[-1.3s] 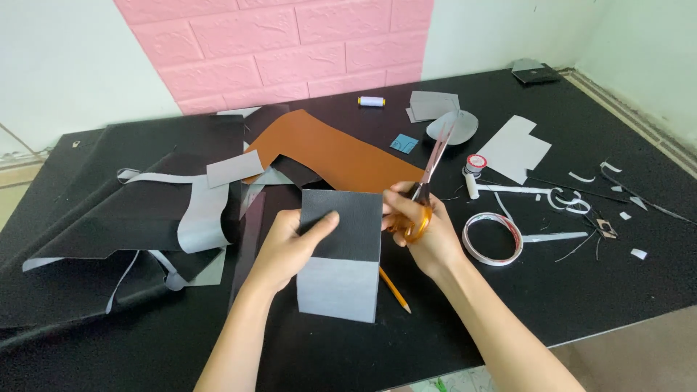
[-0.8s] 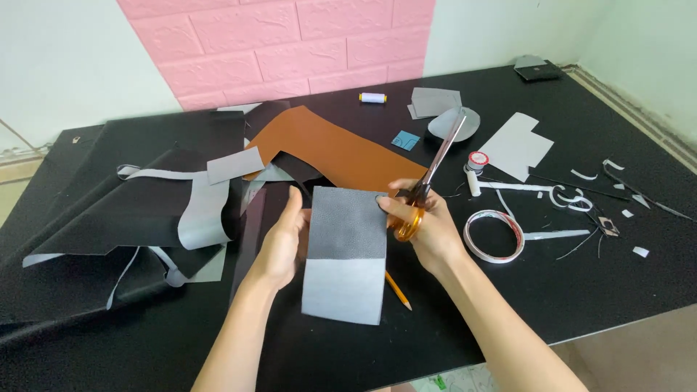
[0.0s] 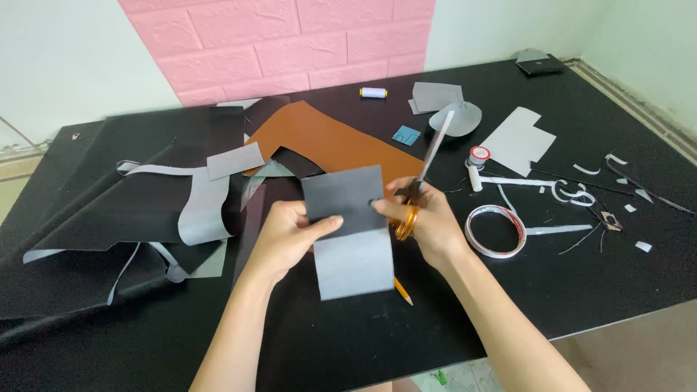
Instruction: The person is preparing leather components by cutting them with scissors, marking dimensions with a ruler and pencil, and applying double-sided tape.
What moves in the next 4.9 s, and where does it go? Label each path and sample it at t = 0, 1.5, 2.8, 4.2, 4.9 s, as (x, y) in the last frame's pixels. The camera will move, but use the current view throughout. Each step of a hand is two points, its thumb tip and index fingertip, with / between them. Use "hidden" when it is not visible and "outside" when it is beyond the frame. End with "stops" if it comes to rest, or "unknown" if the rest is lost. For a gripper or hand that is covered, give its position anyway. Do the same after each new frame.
black and gray leather rectangle: (350, 233) (315, 265) (322, 296) stops
orange-handled scissors: (418, 185) (408, 188) (358, 210) (407, 172) (358, 189)
left hand: (343, 221)/(338, 222) (328, 218)/(335, 227) (319, 199)/(318, 193) (389, 192)/(388, 189) (357, 182)/(366, 182)
right hand: (373, 205)/(385, 190) (375, 196)/(409, 156) (382, 233)/(369, 199) (394, 199)/(412, 171) (361, 237)/(365, 210)

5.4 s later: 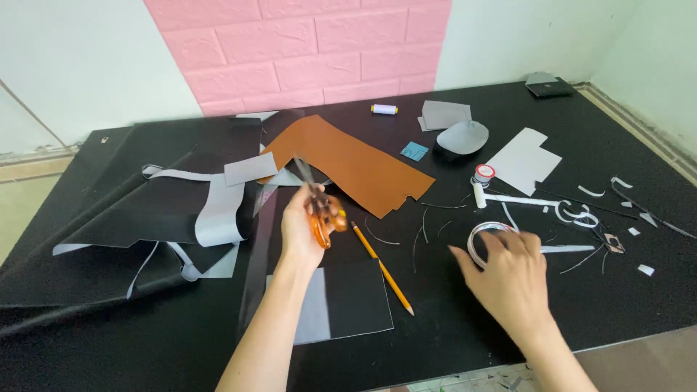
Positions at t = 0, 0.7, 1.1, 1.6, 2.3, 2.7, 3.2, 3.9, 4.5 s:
black and gray leather rectangle: (327, 302) (327, 302) (327, 302) (327, 302) (327, 302) (327, 302) (327, 302) (327, 302) (353, 287)
orange-handled scissors: (317, 200) (310, 206) (333, 206) (333, 209) (332, 208) (314, 208) (299, 211) (296, 213) (293, 215)
roll of double-sided tape: (492, 242) (362, 179) (370, 179) stops
orange pencil: (382, 268) (382, 268) (382, 268) (382, 268) (382, 268) (382, 268) (382, 268) (383, 227) (414, 242)
bent white tape backing strip: (566, 248) (566, 248) (566, 248) (566, 248) (571, 249) (582, 244) (594, 237) stops
thin leather trimmings: (423, 229) (423, 229) (469, 225) hidden hidden (546, 268) (556, 262) stops
left hand: (308, 184)/(326, 190) (315, 194)/(323, 163) (342, 194)/(346, 164) (339, 192)/(348, 166) (336, 193)/(347, 169) (319, 184)/(340, 179) (323, 199)/(310, 204) (346, 226)/(329, 201) (376, 265)/(381, 241)
right hand: (455, 249)/(473, 238) (370, 197)/(371, 174) (398, 212)/(430, 193) (435, 232)/(445, 211) (488, 241)/(487, 220) (526, 200)/(534, 222) (402, 234)/(412, 229) (390, 242)/(381, 237) (382, 248)/(377, 243)

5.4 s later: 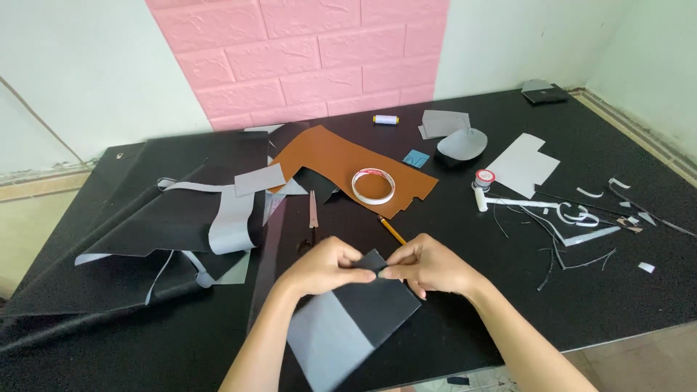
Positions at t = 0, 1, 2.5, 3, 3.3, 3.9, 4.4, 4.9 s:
black and gray leather rectangle: (348, 316) (361, 306) (361, 306) (361, 306) (366, 321) (352, 276) (360, 283) (355, 274)
small blue and white sandpaper square: (416, 159) (416, 159) (395, 169) (368, 239) (395, 213) (387, 208) (367, 227) (372, 218)
left hand: (378, 277)/(356, 282) (313, 227)/(323, 211) (367, 238)/(353, 208) (365, 235)/(364, 228) (370, 308)/(356, 274) (367, 228)/(365, 217) (358, 224)/(363, 218) (354, 224)/(356, 221)
right hand: (387, 272)/(382, 269) (421, 187)/(418, 182) (410, 177)/(405, 164) (366, 239)/(354, 235) (396, 209)/(386, 208) (394, 211)/(385, 197) (377, 231)/(360, 209) (392, 224)/(373, 211)

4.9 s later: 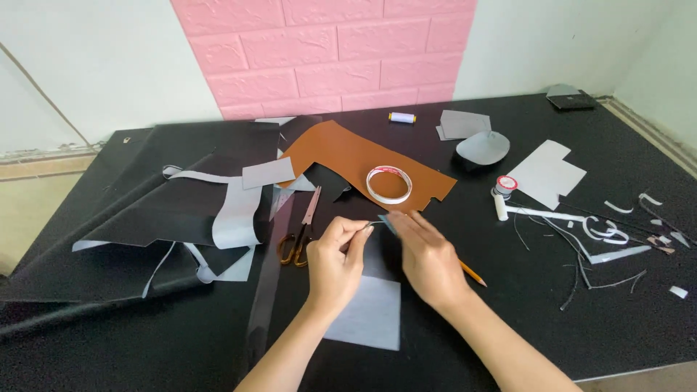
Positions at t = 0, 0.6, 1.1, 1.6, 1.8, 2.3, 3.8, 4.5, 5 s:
black and gray leather rectangle: (365, 280) (367, 281) (358, 270) (358, 276) (354, 276) (348, 269) (352, 252) (388, 282) (389, 274)
left hand: (367, 228)/(370, 224) (367, 229)/(370, 225) (352, 221)/(357, 217) (358, 224)/(363, 223) (356, 224)/(362, 222) (346, 218)/(352, 217) (318, 205)/(310, 190) (364, 227)/(366, 222) (374, 236)/(376, 239)
right hand: (407, 230)/(388, 215) (399, 232)/(380, 216) (418, 227)/(401, 215) (420, 224)/(401, 203) (404, 233)/(384, 218) (414, 225)/(394, 213) (391, 228)/(382, 222) (393, 233)/(379, 229) (389, 233)/(375, 218)

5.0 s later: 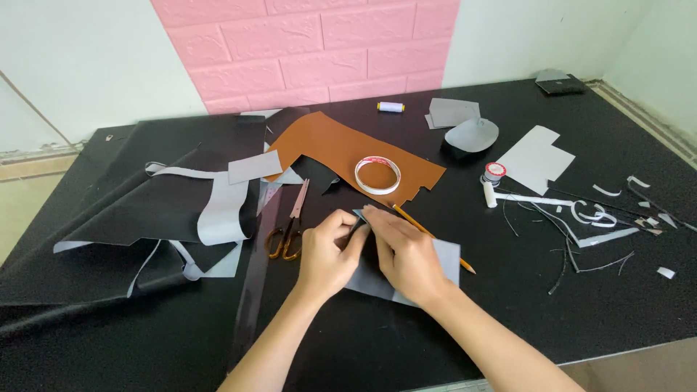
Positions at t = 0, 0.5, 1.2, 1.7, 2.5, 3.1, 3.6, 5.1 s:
black and gray leather rectangle: (379, 267) (379, 256) (366, 253) (365, 263) (358, 245) (354, 244) (372, 253) (372, 244)
small blue and white sandpaper square: (360, 216) (365, 214) (370, 211) (358, 220) (393, 204) (397, 200) (406, 196) (361, 221)
left hand: (362, 229)/(363, 232) (349, 220)/(352, 222) (345, 218)/(347, 218) (353, 227)/(355, 225) (336, 211)/(337, 209) (323, 205)/(323, 206) (339, 223)/(338, 203) (346, 227)/(361, 216)
right hand: (376, 226)/(362, 211) (404, 221)/(390, 205) (393, 229)/(371, 211) (381, 229)/(355, 212) (411, 225)/(394, 203) (407, 216)/(393, 205) (417, 207)/(406, 199) (395, 222)/(380, 212)

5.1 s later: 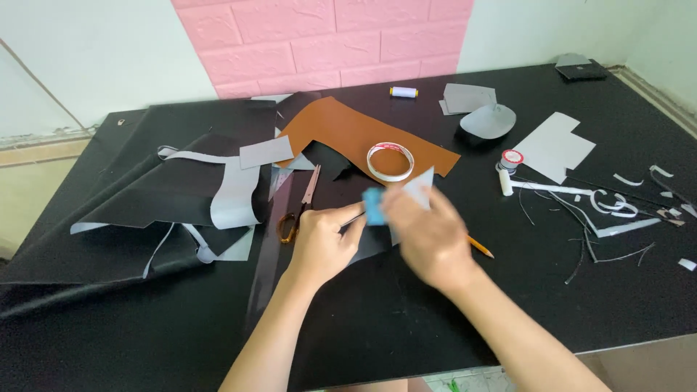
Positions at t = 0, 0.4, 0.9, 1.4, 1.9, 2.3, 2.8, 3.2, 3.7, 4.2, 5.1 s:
black and gray leather rectangle: (387, 229) (383, 221) (384, 226) (380, 203) (370, 181) (403, 203) (382, 260) (376, 246) (376, 241) stops
small blue and white sandpaper square: (375, 206) (400, 187) (426, 167) (466, 156) (378, 209) (424, 178) (409, 185) (375, 205) (394, 189) (374, 207) (373, 200)
left hand: (361, 211)/(376, 200) (359, 212)/(373, 199) (361, 210)/(375, 199) (350, 195)/(353, 184) (341, 185)/(339, 183) (371, 201)/(346, 175) (386, 239)/(376, 244) (372, 225)/(377, 226) (365, 219)/(373, 221) (364, 218)/(373, 214) (367, 216)/(370, 225)
right hand: (409, 208)/(395, 197) (423, 195)/(408, 184) (448, 187)/(433, 169) (463, 169)/(460, 161) (382, 216)/(376, 210) (419, 193)/(414, 190) (411, 201)/(406, 199) (396, 210)/(383, 206) (415, 206)/(401, 194) (411, 216)/(391, 201) (403, 211)/(380, 202)

